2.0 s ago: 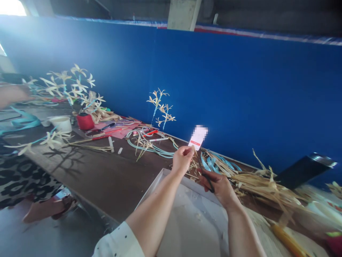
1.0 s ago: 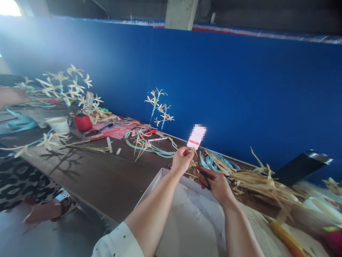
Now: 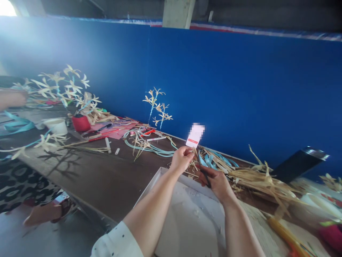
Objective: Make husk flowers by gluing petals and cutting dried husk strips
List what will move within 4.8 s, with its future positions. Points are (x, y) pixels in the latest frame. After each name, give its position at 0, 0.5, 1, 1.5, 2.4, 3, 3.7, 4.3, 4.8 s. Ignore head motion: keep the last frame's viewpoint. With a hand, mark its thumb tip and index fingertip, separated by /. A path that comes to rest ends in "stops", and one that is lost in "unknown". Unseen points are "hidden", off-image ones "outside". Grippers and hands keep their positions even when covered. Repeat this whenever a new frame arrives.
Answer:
black-handled scissors: (203, 170) (203, 169) (203, 169) (215, 160) (207, 163) (206, 167) (206, 165) (207, 164) (220, 160)
small dried husk petal: (193, 151) (194, 151) (194, 151) (196, 152) (200, 152) (199, 152) (198, 153) (198, 152) (206, 160)
left hand: (194, 154)/(194, 150) (195, 154)/(194, 151) (195, 153)/(194, 153) (196, 157)/(195, 156) (201, 156)/(199, 156) (199, 155)/(199, 155) (199, 155)/(199, 156) (200, 155)/(199, 156) (206, 162)/(206, 162)
right hand: (198, 172)/(195, 166) (198, 172)/(195, 165) (198, 171)/(195, 165) (208, 164)/(210, 158) (203, 168)/(201, 161) (201, 170)/(198, 161) (202, 170)/(197, 163) (203, 168)/(201, 162) (212, 164)/(214, 156)

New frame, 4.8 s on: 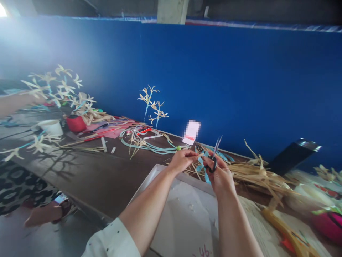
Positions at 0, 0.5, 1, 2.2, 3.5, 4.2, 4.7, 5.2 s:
black-handled scissors: (214, 155) (216, 157) (211, 156) (199, 164) (200, 159) (197, 162) (197, 163) (199, 159)
small dried husk petal: (200, 155) (202, 161) (199, 155) (188, 146) (191, 147) stops
left hand: (200, 157)/(200, 157) (202, 162)/(200, 162) (197, 153)/(196, 155) (187, 143)/(186, 146) (190, 144)/(188, 146) (190, 147)/(190, 148) stops
right hand: (206, 158)/(209, 151) (206, 158)/(210, 152) (203, 159)/(206, 153) (193, 167)/(190, 160) (196, 164)/(194, 158) (193, 166)/(191, 158) (192, 166)/(190, 159) (194, 163)/(194, 157)

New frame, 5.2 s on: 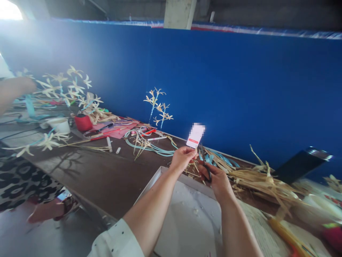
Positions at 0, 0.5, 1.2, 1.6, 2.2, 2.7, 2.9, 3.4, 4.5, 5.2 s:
black-handled scissors: (205, 163) (214, 160) (219, 162) (230, 167) (235, 170) (231, 169) (231, 169) (228, 166) (221, 161) (218, 162)
small dried husk petal: (197, 151) (199, 152) (208, 167) (204, 164) (205, 205) stops
small dried husk petal: hidden hidden hidden hidden hidden hidden hidden (189, 157) (207, 162) (207, 164)
left hand: (198, 151)/(197, 153) (200, 156)/(200, 151) (210, 170)/(207, 166) (206, 167)/(204, 166) (192, 154)/(190, 159) (186, 163)/(185, 165) (189, 167)/(183, 165) (191, 160)/(189, 162) (208, 165)/(205, 162) (208, 164)/(204, 165)
right hand: (200, 167)/(199, 161) (208, 163)/(209, 158) (210, 163)/(213, 157) (223, 161)/(225, 159) (229, 162)/(231, 162) (224, 162)/(227, 162) (224, 162)/(226, 161) (220, 161)/(222, 160) (212, 163)/(215, 157) (210, 162)/(212, 156)

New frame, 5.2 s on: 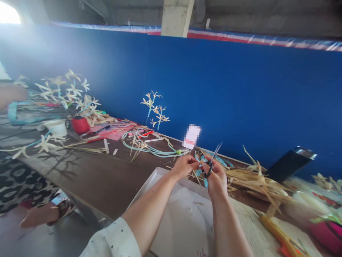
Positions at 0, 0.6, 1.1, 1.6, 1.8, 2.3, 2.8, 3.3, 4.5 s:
black-handled scissors: (212, 161) (200, 163) (198, 163) (198, 164) (200, 162) (216, 161) (214, 161) (215, 161) (211, 162)
small dried husk petal: (201, 164) (195, 152) (192, 152) (192, 151) (193, 151) (203, 163) stops
left hand: (202, 163)/(198, 165) (196, 155)/(196, 154) (192, 154)/(192, 155) (192, 152)/(191, 154) (192, 153)/(192, 154) (203, 164)/(201, 164) stops
right hand: (204, 162)/(206, 156) (196, 165)/(194, 160) (194, 167)/(192, 161) (193, 168)/(192, 160) (196, 166)/(196, 158) (206, 162)/(210, 155) (206, 162)/(210, 155) (206, 161)/(211, 154) (202, 163)/(206, 156)

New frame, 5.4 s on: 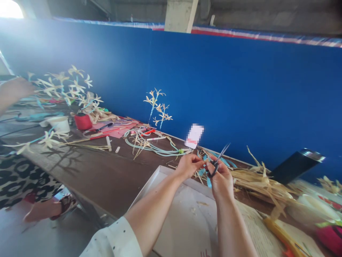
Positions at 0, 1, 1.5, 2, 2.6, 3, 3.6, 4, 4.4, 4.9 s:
black-handled scissors: (217, 162) (198, 165) (199, 164) (201, 163) (199, 164) (199, 165) stops
small dried husk petal: (206, 163) (193, 149) (194, 149) (192, 147) (193, 150) (195, 152) stops
left hand: (206, 161)/(203, 164) (194, 149)/(194, 151) (194, 150)/(196, 150) (193, 148)/(193, 149) (193, 151)/(193, 152) (195, 154)/(195, 155) stops
right hand: (208, 162)/(211, 156) (192, 168)/(191, 161) (194, 168)/(192, 160) (196, 166)/(195, 159) (193, 168)/(193, 160) (194, 168)/(194, 161) stops

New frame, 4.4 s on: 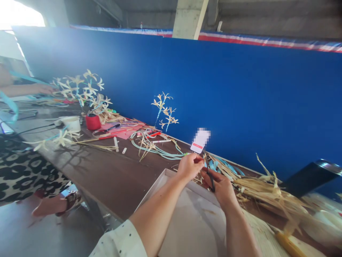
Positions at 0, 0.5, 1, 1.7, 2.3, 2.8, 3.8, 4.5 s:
black-handled scissors: (208, 171) (209, 171) (224, 169) (225, 169) (226, 169) (227, 168) (206, 173) (205, 172)
small dried husk petal: (204, 160) (204, 159) (212, 171) (213, 170) (213, 169) (210, 162) (202, 154) (201, 153)
left hand: (203, 161)/(203, 162) (203, 161)/(203, 163) (212, 173)/(209, 174) (215, 171)/(211, 172) (214, 170)/(211, 171) (211, 165)/(208, 167) (202, 155)/(201, 157) (201, 154)/(201, 157)
right hand: (203, 175)/(201, 166) (204, 173)/(202, 167) (215, 168)/(218, 162) (215, 169)/(218, 162) (216, 169)/(219, 162) (216, 168)/(218, 163) (200, 176)/(199, 167) (198, 174)/(198, 166)

